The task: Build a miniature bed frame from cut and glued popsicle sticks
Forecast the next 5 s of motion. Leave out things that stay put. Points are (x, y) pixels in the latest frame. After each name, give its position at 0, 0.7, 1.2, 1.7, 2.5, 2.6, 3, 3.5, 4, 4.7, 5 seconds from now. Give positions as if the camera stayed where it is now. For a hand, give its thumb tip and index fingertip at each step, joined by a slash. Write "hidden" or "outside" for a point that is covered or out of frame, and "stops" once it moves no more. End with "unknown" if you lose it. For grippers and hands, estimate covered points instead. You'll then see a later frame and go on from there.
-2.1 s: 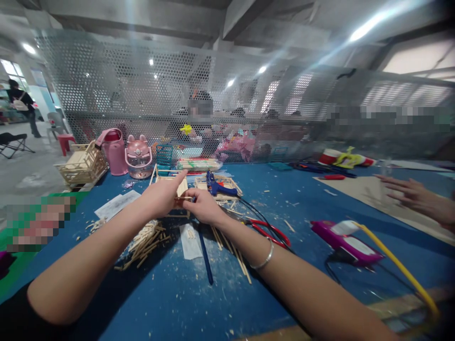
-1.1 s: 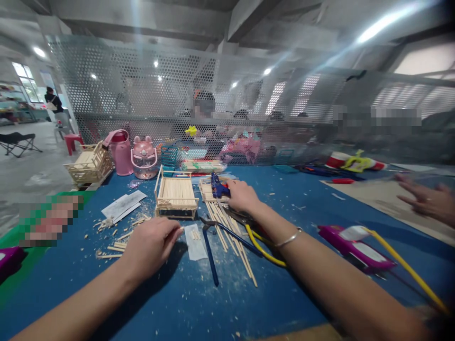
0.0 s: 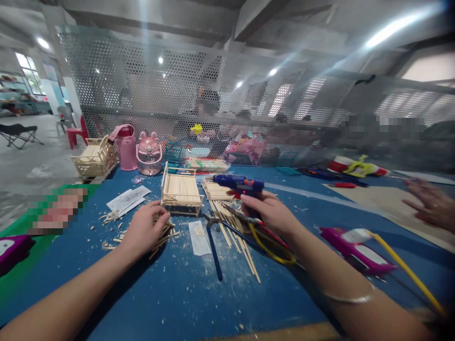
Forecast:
blue hot glue gun: (239, 184) (221, 202) (218, 205) (217, 208) (219, 207) (218, 208) (219, 207) (219, 205) (218, 205) (245, 197) (245, 175)
right hand: (238, 195)/(234, 201) (222, 211)/(212, 206) (219, 216)/(212, 215) (218, 218)/(209, 210) (221, 219)/(213, 212) (221, 220)/(212, 212) (220, 217)/(213, 214) (220, 217)/(215, 218) (220, 216)/(213, 216) (245, 207)/(245, 183) (252, 183)/(246, 174)

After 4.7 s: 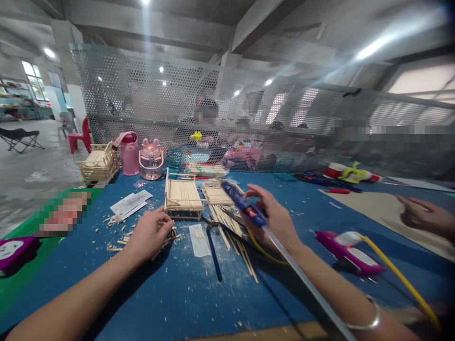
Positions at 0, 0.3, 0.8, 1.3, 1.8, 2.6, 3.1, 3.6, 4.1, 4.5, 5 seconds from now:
blue hot glue gun: (242, 202) (242, 181) (222, 185) (225, 188) stops
small wooden stick piece: hidden hidden (176, 220) (187, 225) (191, 232) (195, 205) (194, 205) (193, 204) hidden hidden hidden
left hand: (172, 222)/(172, 230) (170, 215)/(169, 222) (174, 220)/(176, 228) (184, 227)/(186, 233) (188, 233)/(193, 234) (177, 227)/(180, 231) (179, 228)/(181, 232) (179, 229)/(182, 233) (175, 216)/(173, 209) (173, 209)/(166, 200) (172, 209)/(168, 203)
right hand: (242, 211)/(242, 188) (249, 189)/(243, 180) (232, 189)/(231, 180) (190, 229)/(186, 226) (193, 230)/(192, 232) (195, 205)/(194, 207) (195, 205)/(192, 206) (195, 206)/(191, 207) (202, 204)/(196, 198) (194, 209)/(190, 187) (194, 207)/(192, 189)

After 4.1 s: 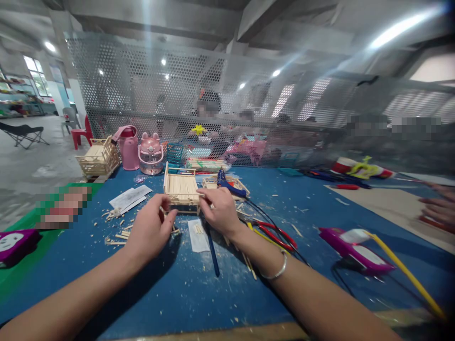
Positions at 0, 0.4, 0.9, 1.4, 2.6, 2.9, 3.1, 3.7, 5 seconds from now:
left hand: (172, 209)/(171, 203) (171, 203)/(164, 194) (170, 203)/(166, 197) (166, 199)/(168, 199) (165, 202)/(165, 198) (165, 202)/(167, 199) stops
right hand: (200, 198)/(195, 192) (193, 203)/(189, 181) (192, 201)/(191, 183) (194, 196)/(190, 182) (206, 199)/(196, 179) (196, 201)/(192, 182) (195, 199)/(193, 182) (194, 197)/(193, 182) (192, 199)/(192, 178)

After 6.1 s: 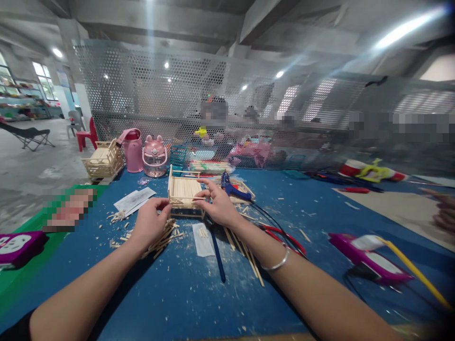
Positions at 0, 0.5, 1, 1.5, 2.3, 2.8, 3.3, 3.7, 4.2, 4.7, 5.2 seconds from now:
right hand: (196, 201)/(195, 181) (205, 205)/(197, 180) (197, 201)/(197, 179) (197, 200)/(193, 179) (201, 202)/(195, 178) (198, 202)/(196, 178) (197, 202)/(196, 179) (196, 201)/(196, 178) (197, 201)/(195, 180) (197, 201)/(194, 180) (204, 205)/(196, 178)

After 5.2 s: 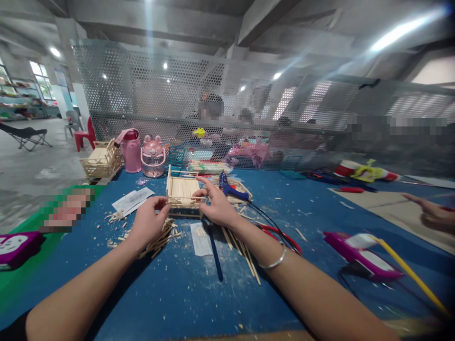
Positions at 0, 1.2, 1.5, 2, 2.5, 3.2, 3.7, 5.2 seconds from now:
blue-handled cutting pliers: (214, 245) (214, 245) (214, 245) (214, 245) (214, 245) (225, 240) (238, 203) (239, 211)
left hand: (168, 205)/(169, 203) (173, 206)/(169, 214) (200, 250)/(207, 254) (200, 258)/(197, 268) (197, 249)/(196, 257) (178, 232)/(179, 238) (218, 223)/(216, 221) (195, 213)/(198, 215)
right hand: (202, 204)/(194, 178) (213, 228)/(209, 231) (203, 235)/(201, 233) (202, 235)/(204, 238) (214, 238)/(216, 234) (238, 235)/(236, 230) (249, 210)/(246, 197) (230, 227)/(223, 199)

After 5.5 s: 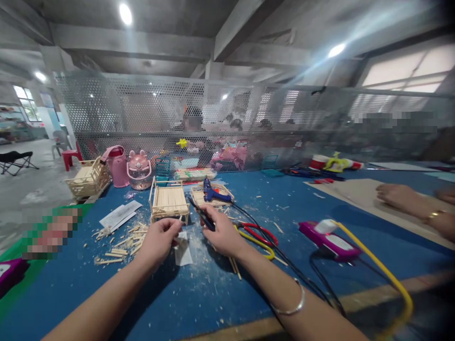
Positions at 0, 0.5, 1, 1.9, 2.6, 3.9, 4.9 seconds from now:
blue-handled cutting pliers: (203, 215) (194, 218) (200, 216) (201, 216) (204, 215) (193, 228) (194, 232)
small wooden stick piece: (181, 220) (188, 230) (192, 234) (189, 226) (189, 224) (172, 219) (181, 226)
left hand: (184, 218)/(182, 228) (190, 232)/(190, 241) (191, 237)/(197, 244) (191, 227)/(195, 226) (190, 226)/(192, 226) (186, 225)/(168, 221) (184, 224)/(182, 247)
right hand: (205, 227)/(196, 214) (189, 228)/(188, 224) (190, 229)/(190, 217) (188, 224)/(186, 214) (188, 225)/(191, 217) (203, 243)/(182, 219) (201, 244)/(187, 230)

